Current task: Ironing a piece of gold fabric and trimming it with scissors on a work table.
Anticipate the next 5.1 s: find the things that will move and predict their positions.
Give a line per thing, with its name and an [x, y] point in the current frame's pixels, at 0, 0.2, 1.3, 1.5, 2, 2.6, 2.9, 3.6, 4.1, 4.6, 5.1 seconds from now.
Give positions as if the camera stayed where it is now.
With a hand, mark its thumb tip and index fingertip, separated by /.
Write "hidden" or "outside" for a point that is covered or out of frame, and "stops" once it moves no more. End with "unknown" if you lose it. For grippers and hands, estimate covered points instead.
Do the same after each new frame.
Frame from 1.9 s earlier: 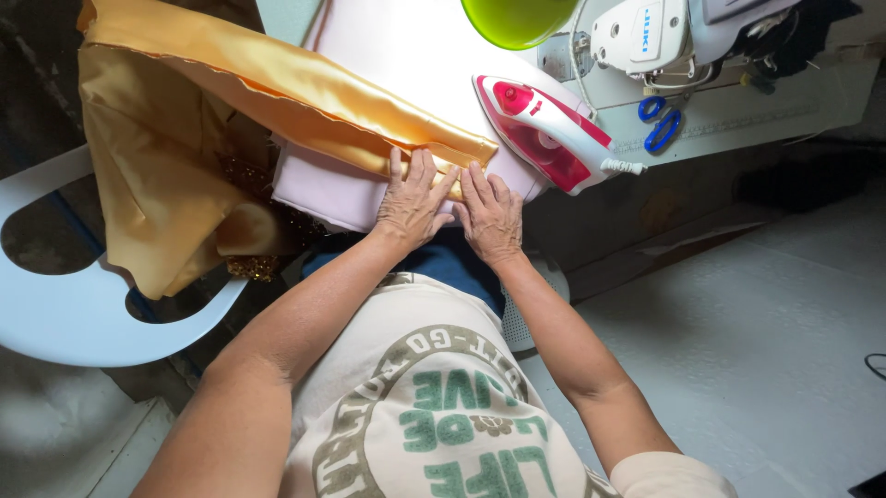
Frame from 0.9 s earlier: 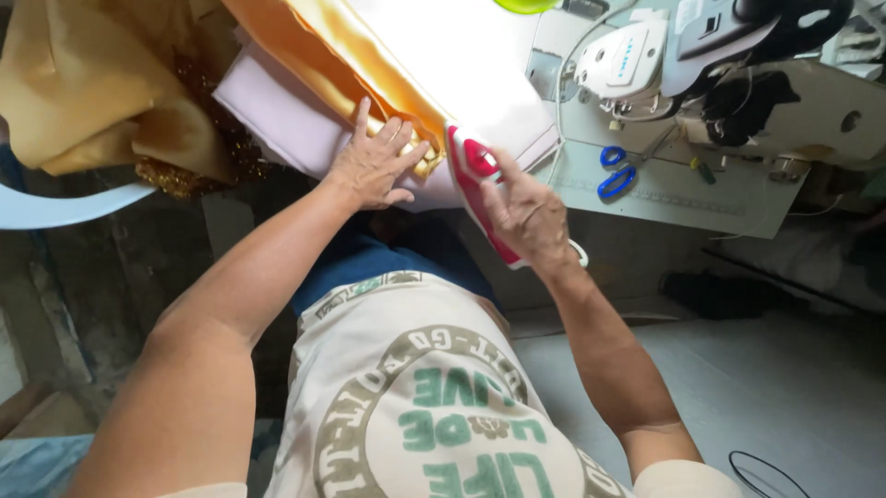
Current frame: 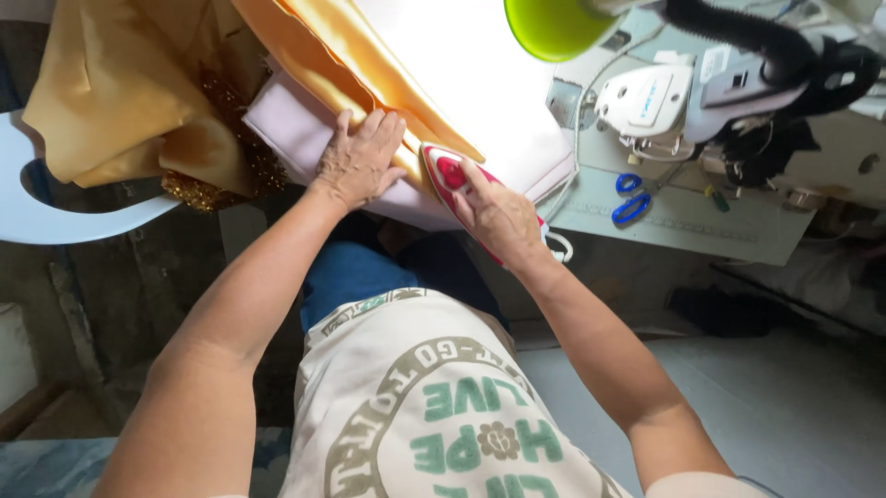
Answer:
pink and white iron: [478, 198] [463, 174] [441, 151] [446, 154] [434, 144] [457, 169] [434, 129] [469, 173] [472, 174] [438, 143] [436, 141]
left hand: [406, 171]/[404, 123] [403, 167]/[403, 120] [377, 85]/[354, 80] [374, 85]/[352, 83] [372, 78]/[350, 77] [372, 76]/[350, 75] [371, 76]/[349, 77] [369, 74]/[348, 75] [371, 76]/[348, 78] [369, 76]/[350, 81] [365, 72]/[347, 73]
right hand: [452, 196]/[459, 159] [435, 178]/[442, 139] [411, 149]/[421, 116] [415, 156]/[426, 122] [404, 146]/[415, 117] [427, 170]/[436, 137] [401, 131]/[415, 102] [442, 163]/[461, 138] [447, 180]/[456, 146] [409, 144]/[421, 107] [402, 140]/[419, 108]

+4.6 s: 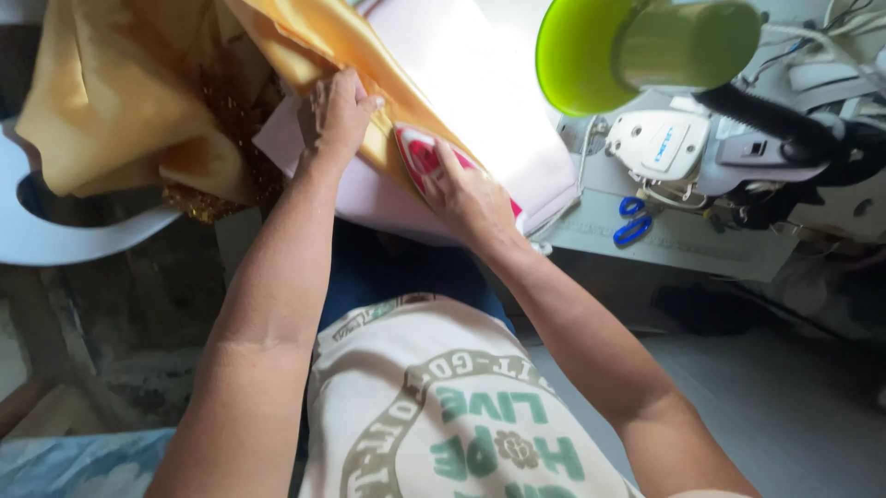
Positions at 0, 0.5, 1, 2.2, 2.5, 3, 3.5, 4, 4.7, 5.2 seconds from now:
pink and white iron: [454, 180] [452, 179] [475, 204] [513, 255] [531, 280] [529, 258] [520, 248] [507, 232] [505, 220] [503, 223]
long gold satin fabric piece: [357, 86] [355, 82] [370, 87] [372, 96] [396, 104] [421, 118] [413, 117] [404, 105] [408, 110] [409, 118]
left hand: [381, 99]/[362, 104] [376, 94]/[359, 96] [379, 97]/[359, 99] [448, 160]/[461, 124] [476, 174]/[482, 177] [462, 208]/[479, 187] [436, 213]/[444, 181] [423, 198]/[435, 154] [420, 192]/[425, 145] [414, 187]/[421, 138]
right hand: [424, 179]/[436, 141] [419, 177]/[435, 143] [450, 207]/[464, 171] [488, 248]/[507, 214] [519, 274]/[533, 238] [506, 256]/[514, 224] [494, 248]/[503, 212] [479, 231]/[489, 197] [477, 219]/[490, 185] [475, 224]/[488, 189]

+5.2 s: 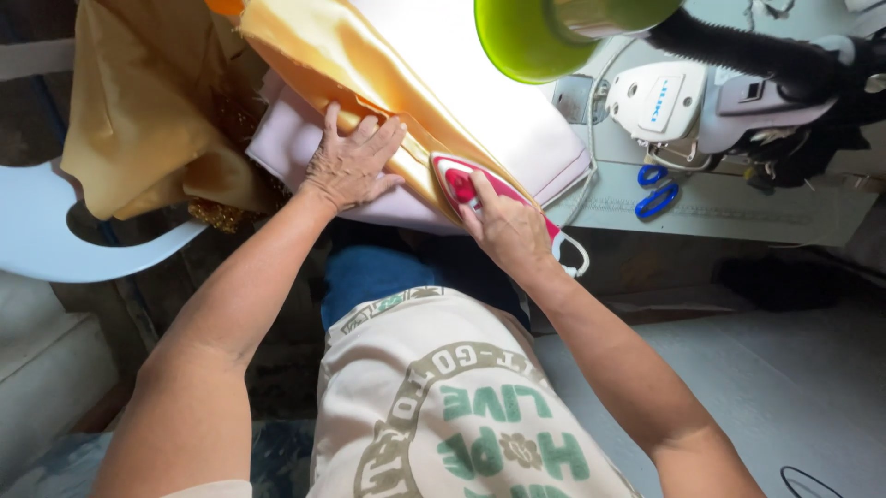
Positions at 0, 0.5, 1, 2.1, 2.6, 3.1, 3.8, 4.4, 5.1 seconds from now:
pink and white iron: [491, 208] [465, 179] [449, 163] [467, 185] [441, 157] [456, 179] [451, 163] [504, 233] [484, 227]
long gold satin fabric piece: [388, 111] [389, 106] [384, 97] [382, 97] [380, 97] [382, 99] [384, 91] [395, 111] [399, 118]
left hand: [403, 179]/[402, 130] [397, 169]/[389, 110] [389, 163]/[372, 105] [350, 106]/[367, 91] [351, 105]/[364, 92] [356, 107]/[364, 92] [378, 109]/[368, 97] [423, 144]/[365, 86] [423, 162]/[386, 120]
right hand: [461, 212]/[473, 174] [429, 181]/[444, 147] [414, 164]/[427, 125] [433, 182]/[449, 152] [407, 157]/[420, 122] [424, 176]/[438, 142] [412, 160]/[428, 126] [476, 230]/[497, 196] [452, 219]/[464, 183]

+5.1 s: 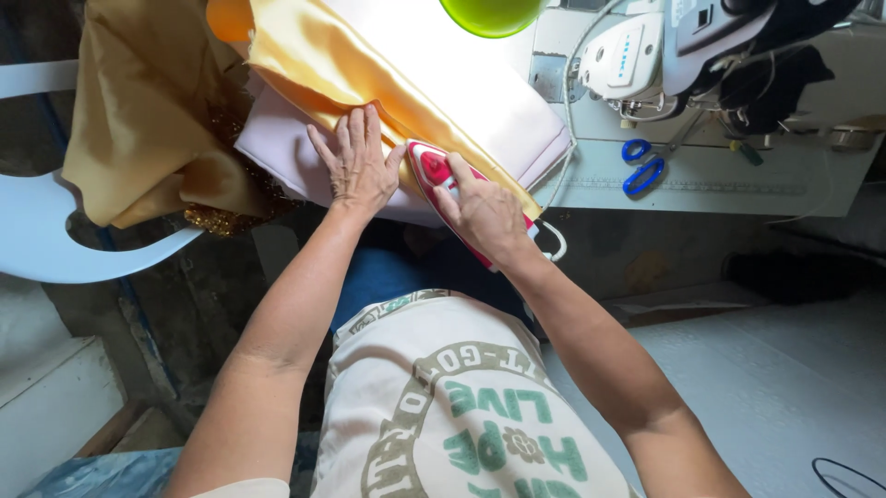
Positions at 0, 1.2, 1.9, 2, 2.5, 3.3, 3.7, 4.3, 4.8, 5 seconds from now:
pink and white iron: [468, 199] [418, 146] [401, 130] [396, 124] [369, 94] [389, 115] [404, 131] [435, 164] [498, 223] [497, 221]
long gold satin fabric piece: [381, 104] [365, 93] [359, 88] [357, 86] [357, 70] [366, 90] [362, 94] [357, 88] [391, 112] [401, 125]
left hand: [406, 145]/[369, 106] [315, 68]/[323, 79] [290, 35]/[286, 25] [288, 38]/[294, 28] [288, 28]/[295, 33] [295, 35]/[291, 38] [291, 38]/[290, 45] [324, 136]/[296, 133] [428, 187]/[418, 184] [450, 211]/[439, 209]
right hand: [434, 191]/[445, 158] [385, 146]/[399, 109] [366, 128]/[382, 94] [360, 123]/[375, 91] [335, 96]/[346, 62] [353, 112]/[368, 80] [369, 134]/[385, 97] [396, 161]/[411, 125] [473, 211]/[484, 179] [470, 213]/[478, 178]

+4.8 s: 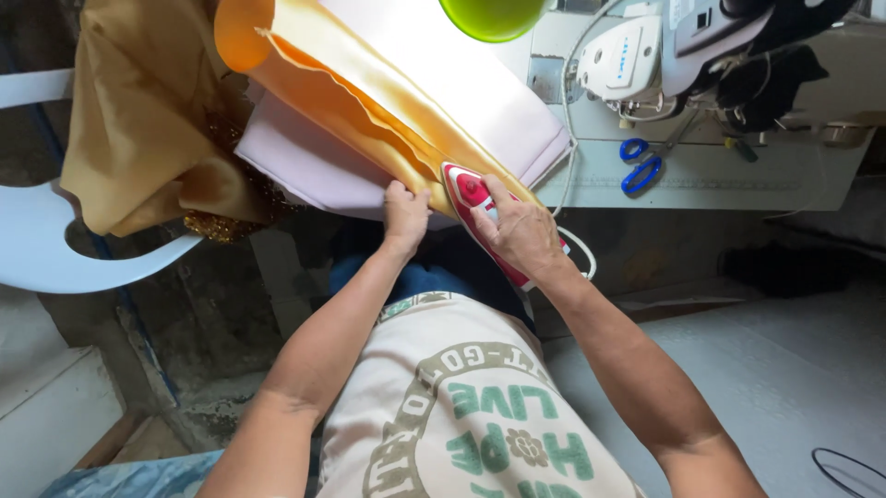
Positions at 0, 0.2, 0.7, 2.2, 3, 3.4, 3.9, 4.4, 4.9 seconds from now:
pink and white iron: [498, 221] [497, 220] [455, 178] [419, 145] [361, 98] [343, 87] [322, 94] [371, 128] [416, 149]
long gold satin fabric piece: [388, 113] [398, 127] [392, 117] [380, 106] [368, 95] [371, 93] [330, 83] [357, 97] [377, 104]
left hand: [426, 188]/[416, 185] [448, 211]/[438, 209] [324, 77]/[310, 83] [320, 80]/[319, 85] [308, 79]/[244, 56] [309, 80]/[238, 61] [247, 270]/[198, 271] [350, 143]/[317, 73] [357, 143]/[335, 84]
right hand: [474, 210]/[483, 179] [471, 212]/[478, 177] [421, 176]/[431, 139] [389, 150]/[392, 108] [321, 102]/[330, 63] [305, 78]/[316, 44] [286, 98]/[286, 54] [330, 121]/[343, 85] [384, 152]/[392, 111]

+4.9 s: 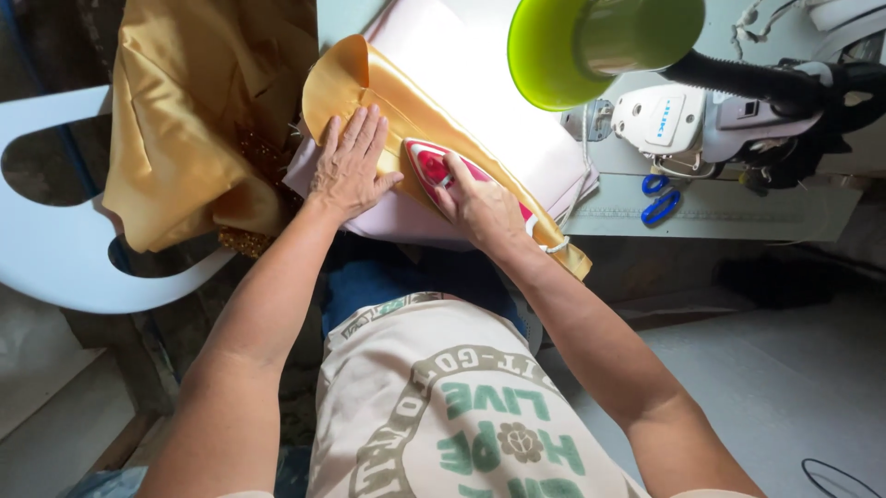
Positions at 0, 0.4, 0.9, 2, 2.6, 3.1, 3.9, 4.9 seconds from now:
pink and white iron: [465, 190] [453, 177] [458, 185] [423, 155] [380, 124] [406, 148] [443, 171] [430, 159]
long gold satin fabric piece: [429, 145] [428, 141] [429, 140] [418, 135] [402, 137] [415, 144] [434, 147] [432, 151]
left hand: [404, 177]/[385, 121] [396, 160]/[385, 117] [381, 117]/[357, 92] [356, 117]/[290, 103] [304, 128]/[245, 137] [352, 149]/[343, 114] [371, 124]/[344, 83] [359, 175]/[334, 157]
right hand: [436, 192]/[444, 154] [422, 177]/[430, 140] [425, 184]/[433, 148] [389, 158]/[399, 121] [345, 117]/[349, 88] [373, 145]/[384, 123] [406, 162]/[419, 138] [392, 149]/[403, 135]

